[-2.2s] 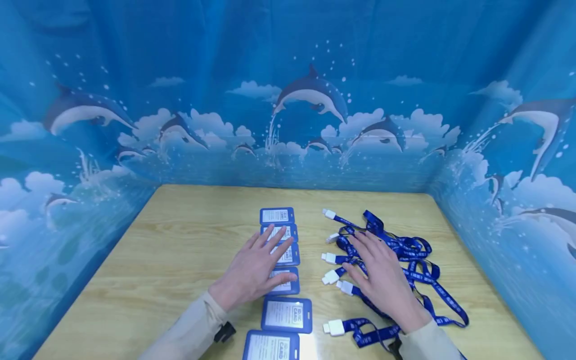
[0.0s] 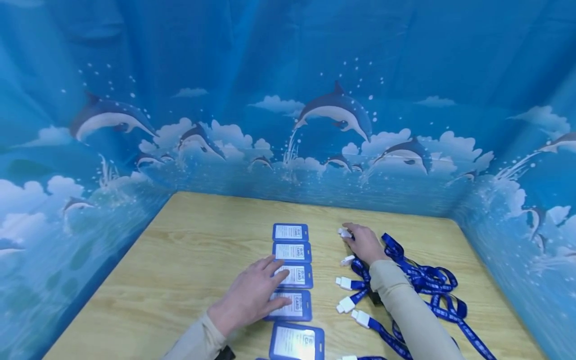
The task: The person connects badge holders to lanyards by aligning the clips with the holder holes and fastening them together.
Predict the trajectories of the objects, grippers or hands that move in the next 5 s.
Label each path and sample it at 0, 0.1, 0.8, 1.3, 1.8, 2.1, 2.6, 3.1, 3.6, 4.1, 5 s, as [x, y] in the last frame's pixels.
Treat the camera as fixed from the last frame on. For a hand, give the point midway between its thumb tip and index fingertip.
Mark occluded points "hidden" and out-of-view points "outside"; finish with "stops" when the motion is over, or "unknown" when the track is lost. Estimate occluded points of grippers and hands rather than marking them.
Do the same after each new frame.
blue badge holder: [290, 232] [290, 232] [290, 232] [290, 232] [290, 232] [290, 232] [294, 233] [293, 233] [294, 233] [294, 233] [301, 236]
blue lanyard with white clip: [392, 247] [393, 248] [422, 274] [425, 274] [424, 266] [422, 265] [418, 260] [414, 257] stops
left hand: [289, 286] [288, 286] [281, 252] [288, 239] [291, 239] [290, 242] stops
right hand: [343, 232] [343, 231] [355, 232] [359, 233] [362, 233] [363, 234] [359, 237] [355, 236] [351, 236] [345, 236] [343, 237]

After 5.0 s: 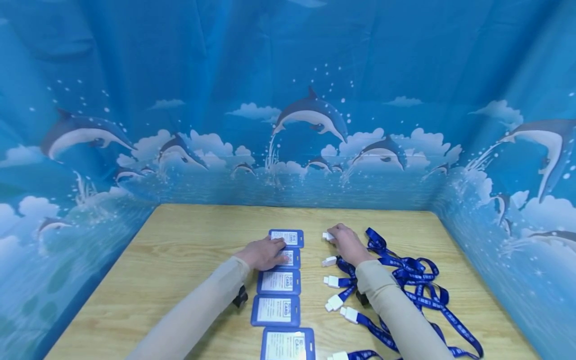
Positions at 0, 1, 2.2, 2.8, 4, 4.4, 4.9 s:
blue lanyard with white clip: [376, 243] [371, 242] [368, 240] stops
right hand: [328, 236] [321, 238] [315, 239] stops

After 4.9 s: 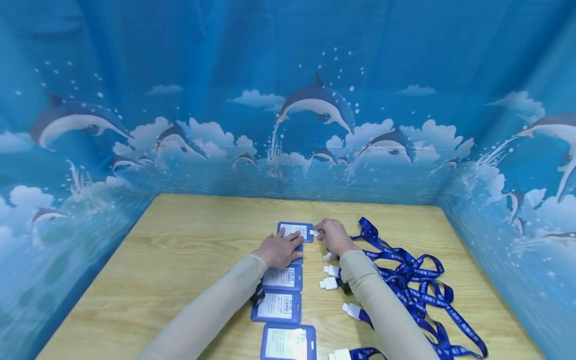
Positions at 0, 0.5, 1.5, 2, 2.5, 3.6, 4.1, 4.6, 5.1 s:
blue badge holder: [298, 251] [298, 251] [298, 251] [298, 251] [298, 251] [298, 251] [290, 254] [282, 257] [282, 256]
right hand: [315, 233] [315, 233] [316, 232] [333, 219] [335, 237] [332, 255] stops

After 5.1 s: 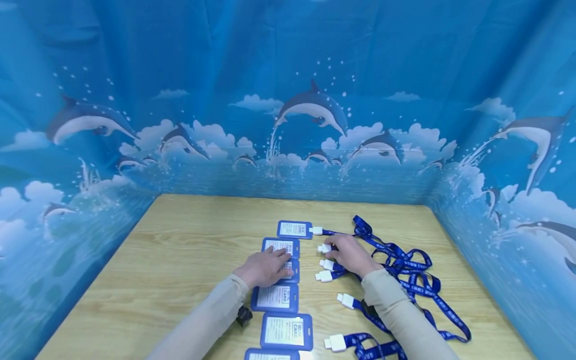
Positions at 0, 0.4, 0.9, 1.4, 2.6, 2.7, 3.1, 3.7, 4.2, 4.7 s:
blue lanyard with white clip: [332, 249] [329, 249] [328, 248] [325, 249] [322, 249] stops
right hand: [324, 251] [320, 251] [319, 250] [317, 251] [313, 250] stops

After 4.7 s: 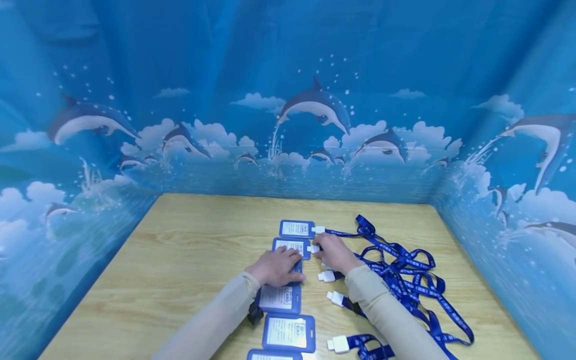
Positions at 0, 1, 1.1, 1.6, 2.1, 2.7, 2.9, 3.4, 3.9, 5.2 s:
left hand: [304, 266] [306, 259] [305, 259] [297, 266] [294, 269] [293, 269] [293, 275] [290, 290] [290, 289] [298, 291]
right hand: [312, 252] [322, 253] [324, 255] [328, 261] [328, 266] [328, 266] [329, 262] [328, 261] [325, 261] [318, 268]

